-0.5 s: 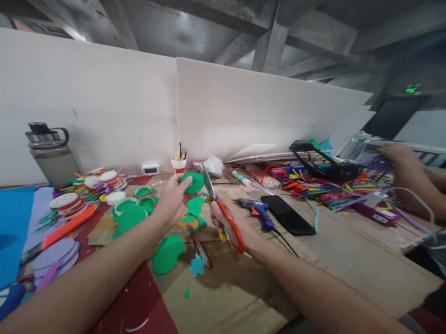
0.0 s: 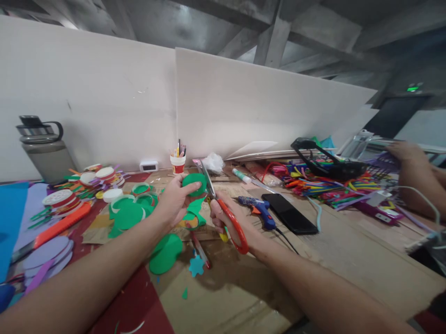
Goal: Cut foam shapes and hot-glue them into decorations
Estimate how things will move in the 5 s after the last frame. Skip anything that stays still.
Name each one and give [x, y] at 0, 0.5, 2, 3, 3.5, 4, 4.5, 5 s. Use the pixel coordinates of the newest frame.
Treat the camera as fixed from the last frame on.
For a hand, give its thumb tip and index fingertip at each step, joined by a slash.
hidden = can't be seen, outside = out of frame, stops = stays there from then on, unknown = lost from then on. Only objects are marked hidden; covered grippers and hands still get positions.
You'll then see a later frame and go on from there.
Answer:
green foam circle: [194, 185] [193, 185] [190, 183] [190, 183] [186, 180] [189, 176] [195, 180] [196, 180]
left hand: [204, 182]/[196, 177] [204, 182]/[195, 178] [203, 180]/[196, 176] [197, 176]/[192, 174] [189, 174]/[185, 172] [187, 171]/[187, 170] [193, 174]/[189, 177] [195, 174]/[189, 178]

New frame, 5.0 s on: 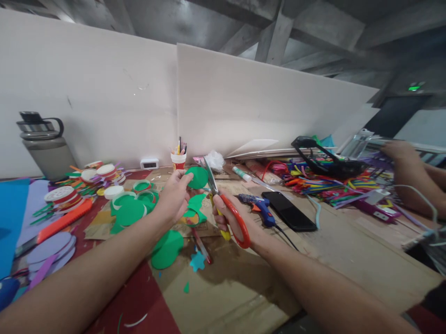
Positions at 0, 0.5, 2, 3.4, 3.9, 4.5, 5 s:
red and yellow handled scissors: [222, 200] [221, 200] [236, 202] stops
green foam circle: [197, 177] [196, 179] [173, 156] [183, 181] [179, 180] [184, 181] [191, 187]
green foam circle: [167, 250] [167, 250] [161, 251] [195, 188] [193, 188] stops
left hand: [196, 171]/[190, 175] [195, 171]/[190, 175] [172, 158]/[167, 160] [186, 189]/[182, 187] [184, 189]/[177, 184] [181, 181]/[181, 186] [189, 186]/[187, 191]
right hand: [211, 195]/[216, 203] [209, 197]/[217, 205] [161, 261]/[165, 237] [197, 188]/[199, 184] [201, 186]/[198, 182] [197, 188]/[196, 187] [197, 187]/[196, 184]

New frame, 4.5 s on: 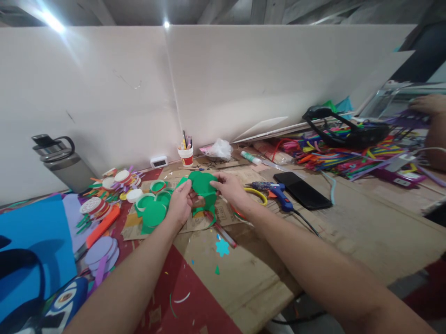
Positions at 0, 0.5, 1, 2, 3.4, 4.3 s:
green foam circle: [197, 179] [205, 183] [205, 183] [201, 180] [179, 167] [201, 179]
green foam circle: [206, 185] [206, 184] [206, 184] [212, 177] [216, 172] [211, 175]
left hand: [194, 180]/[194, 183] [203, 184]/[201, 187] [204, 186]/[204, 189] [199, 183]/[194, 188] [178, 170]/[178, 170] [202, 180]/[202, 180]
right hand: [210, 183]/[208, 182] [209, 182]/[208, 178] [205, 184]/[202, 173] [214, 174]/[213, 175] [220, 168]/[217, 170] [214, 173]/[214, 172]

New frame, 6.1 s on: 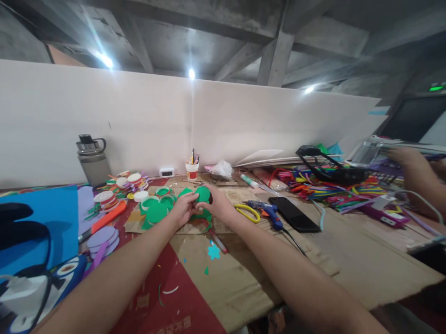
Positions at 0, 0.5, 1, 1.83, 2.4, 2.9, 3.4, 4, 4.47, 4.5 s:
right hand: [198, 204]/[199, 185] [201, 201]/[204, 181] [206, 193]/[204, 183] [206, 195]/[204, 182] [210, 193]/[208, 182] [210, 192]/[209, 183] [210, 192]/[208, 183] [208, 194]/[207, 183] stops

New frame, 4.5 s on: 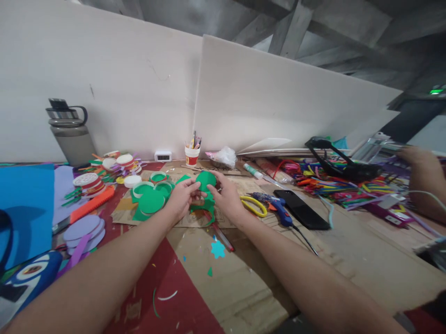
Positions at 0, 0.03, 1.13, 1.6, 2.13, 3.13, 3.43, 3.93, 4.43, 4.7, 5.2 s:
green foam circle: [206, 181] [206, 181] [205, 180] [205, 178] [204, 179] [203, 182] [204, 183] [205, 183] [197, 179] [196, 173] [190, 225]
green foam circle: [206, 181] [206, 181] [206, 180] [205, 178] [205, 179] [204, 182] [204, 183] [206, 183] [197, 179] [196, 173] [190, 225]
green foam scrap with round cutout: [205, 210] [205, 210] [205, 210] [205, 210] [205, 210] [205, 210] [205, 210] [205, 210] [205, 210] [203, 205] [209, 194]
left hand: [205, 182]/[200, 183] [205, 182]/[200, 183] [203, 179]/[199, 183] [198, 175]/[204, 182] unknown
right hand: [209, 185]/[207, 171] [208, 186]/[207, 171] [203, 189]/[206, 169] [204, 187]/[205, 168] [203, 188]/[204, 169] [203, 192]/[205, 171] [202, 191]/[206, 170] [212, 181]/[211, 184] [207, 189]/[204, 190] [210, 208]/[202, 204] [213, 189]/[213, 190]

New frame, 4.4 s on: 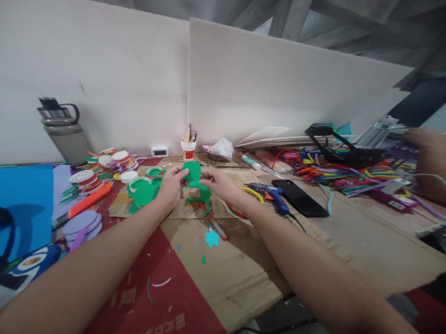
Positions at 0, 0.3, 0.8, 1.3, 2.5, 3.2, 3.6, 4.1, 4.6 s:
green foam circle: [191, 172] [189, 166] [184, 217] [185, 221] stops
green foam circle: [191, 172] [189, 166] [184, 217] [185, 221] stops
green foam scrap with round cutout: [201, 201] [198, 197] [202, 186] [212, 269] stops
notched green foam sheet: [197, 186] [197, 186] [197, 186] [197, 186] hidden [194, 177] [193, 178] [188, 167] [205, 151]
left hand: [192, 169]/[188, 171] [189, 164]/[185, 165] [184, 216]/[186, 208] [186, 220]/[193, 214] unknown
right hand: [201, 181]/[199, 182] [205, 200]/[197, 197] [207, 181]/[206, 182] [215, 224]/[207, 224] [197, 197]/[201, 194] [198, 196]/[199, 191] [198, 196]/[200, 193] [196, 185]/[196, 180] [220, 158]/[221, 159]

